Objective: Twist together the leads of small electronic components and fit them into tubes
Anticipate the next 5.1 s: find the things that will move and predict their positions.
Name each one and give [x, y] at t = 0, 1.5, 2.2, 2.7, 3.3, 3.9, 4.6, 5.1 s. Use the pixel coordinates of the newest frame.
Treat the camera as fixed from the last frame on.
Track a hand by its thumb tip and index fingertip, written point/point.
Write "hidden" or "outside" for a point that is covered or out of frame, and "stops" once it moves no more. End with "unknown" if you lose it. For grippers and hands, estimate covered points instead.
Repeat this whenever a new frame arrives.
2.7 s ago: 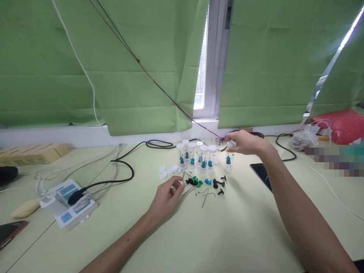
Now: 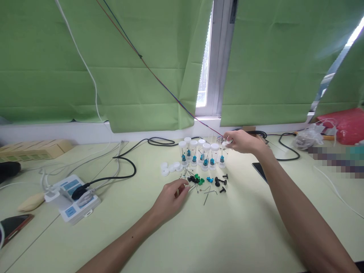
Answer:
white round plastic cap: [166, 172] [167, 174] [174, 176] [172, 177] [178, 176] [174, 180] stops
left hand: [189, 187]/[190, 190] [169, 175]/[170, 173] [174, 175]/[178, 180] [171, 172]/[171, 181] [177, 177]/[178, 180] [178, 179]/[180, 181] [183, 185]/[187, 184] [185, 188]/[189, 188]
right hand: [227, 145]/[224, 140] [206, 158]/[202, 155] [205, 161]/[201, 158] [204, 164]/[200, 160] [204, 165]/[200, 160] [202, 168]/[198, 165] [200, 183]/[200, 181] [200, 185]/[198, 183]

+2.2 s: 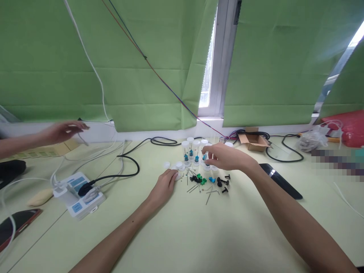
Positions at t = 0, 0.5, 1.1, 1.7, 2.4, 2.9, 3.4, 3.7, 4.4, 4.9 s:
left hand: [177, 174]/[180, 179] [174, 171]/[173, 180] [179, 176]/[181, 179] [181, 178]/[182, 179] [186, 184]/[189, 183] [188, 187]/[191, 187] [189, 188]/[192, 189] [189, 189]/[193, 190] [193, 191]/[196, 185] [193, 191]/[192, 193]
right hand: [207, 161]/[203, 157] [207, 163]/[203, 159] [207, 164]/[203, 160] [204, 168]/[201, 165] [202, 183]/[202, 180] [202, 184]/[200, 183] [203, 184]/[200, 185] [203, 183]/[200, 185] [201, 180]/[196, 182] [196, 187]/[192, 190]

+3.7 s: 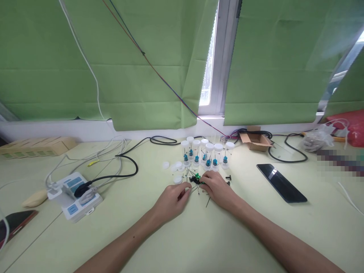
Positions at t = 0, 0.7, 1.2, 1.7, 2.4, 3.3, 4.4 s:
small green component: hidden hidden [191, 187] [190, 189] [186, 184] [186, 183] [182, 178]
left hand: [189, 190]/[192, 191] [193, 193]/[195, 186] [193, 193]/[192, 194] [193, 194]/[193, 194] [189, 187]/[189, 188] [189, 186]/[189, 185] [184, 180]/[183, 182]
right hand: [203, 184]/[200, 186] [201, 182]/[195, 183] [195, 189]/[192, 192] [195, 191]/[190, 192] [198, 185]/[193, 186] [198, 194]/[193, 194] [199, 185]/[194, 173]

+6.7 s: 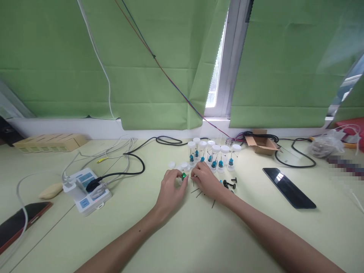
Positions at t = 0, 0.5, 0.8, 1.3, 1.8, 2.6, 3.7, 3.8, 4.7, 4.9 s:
small green component: [184, 175] [194, 187] [194, 186] [199, 190] [197, 191] [196, 191] [197, 190] [197, 190] [189, 183] [189, 183]
thin metal lead: [193, 181] [200, 185] [200, 184] [199, 186] [197, 187] [196, 187] [197, 186] [197, 186] [192, 178] [192, 178]
left hand: [186, 177]/[183, 181] [200, 188]/[194, 190] [200, 186]/[195, 187] [200, 184]/[201, 195] [198, 185]/[201, 194] [197, 184]/[199, 197] [198, 184]/[199, 195] [198, 184]/[199, 195] [190, 177]/[192, 185] [190, 176]/[192, 184]
right hand: [195, 176]/[192, 180] [204, 180]/[203, 184] [204, 181]/[202, 185] [203, 182]/[202, 186] [200, 186]/[198, 190] [200, 187]/[198, 190] [202, 183]/[200, 188] [202, 182]/[200, 188] [210, 177]/[206, 177] [209, 179]/[206, 181]

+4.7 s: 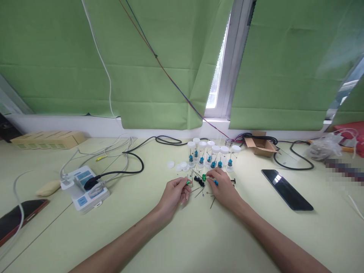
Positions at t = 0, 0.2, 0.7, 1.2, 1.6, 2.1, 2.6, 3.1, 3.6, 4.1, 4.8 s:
thin metal rod: [213, 203] [213, 203] [213, 203] [213, 203] [210, 201] [208, 195] [215, 195] stops
right hand: [209, 178]/[205, 177] [209, 179]/[205, 181] [208, 188]/[206, 190] [210, 190]/[210, 195] [211, 188]/[210, 194] [210, 183]/[210, 189] [211, 174]/[212, 179] [204, 178]/[207, 177] [207, 173]/[210, 176] stops

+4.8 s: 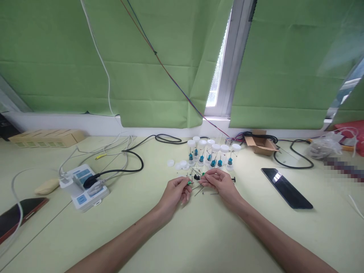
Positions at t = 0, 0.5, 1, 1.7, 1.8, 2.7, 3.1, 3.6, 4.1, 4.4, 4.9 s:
small green component: [190, 184] [190, 183] [191, 184] [192, 184] [192, 184] [196, 186] [199, 188] [199, 187] [194, 184] [190, 180] [189, 179]
thin metal lead: [193, 178] [194, 178] [195, 182] [195, 183] [195, 183] [200, 183] [202, 185] [203, 182] [198, 180] [194, 176] [192, 174]
left hand: [191, 176]/[191, 186] [192, 177]/[193, 186] [193, 178]/[193, 188] [193, 178]/[193, 187] [193, 177]/[193, 186] [197, 182]/[199, 186] [201, 188]/[204, 189] [202, 188]/[202, 190] [200, 185]/[200, 185] [196, 180]/[195, 179] [195, 180]/[193, 178]
right hand: [206, 174]/[207, 175] [206, 174]/[207, 176] [206, 173]/[208, 175] [205, 175]/[206, 176] [205, 175]/[206, 177] [206, 175]/[207, 176] [205, 175]/[207, 177] [207, 172]/[205, 175] [212, 168]/[210, 172] [209, 177]/[209, 182] [214, 193]/[211, 190]

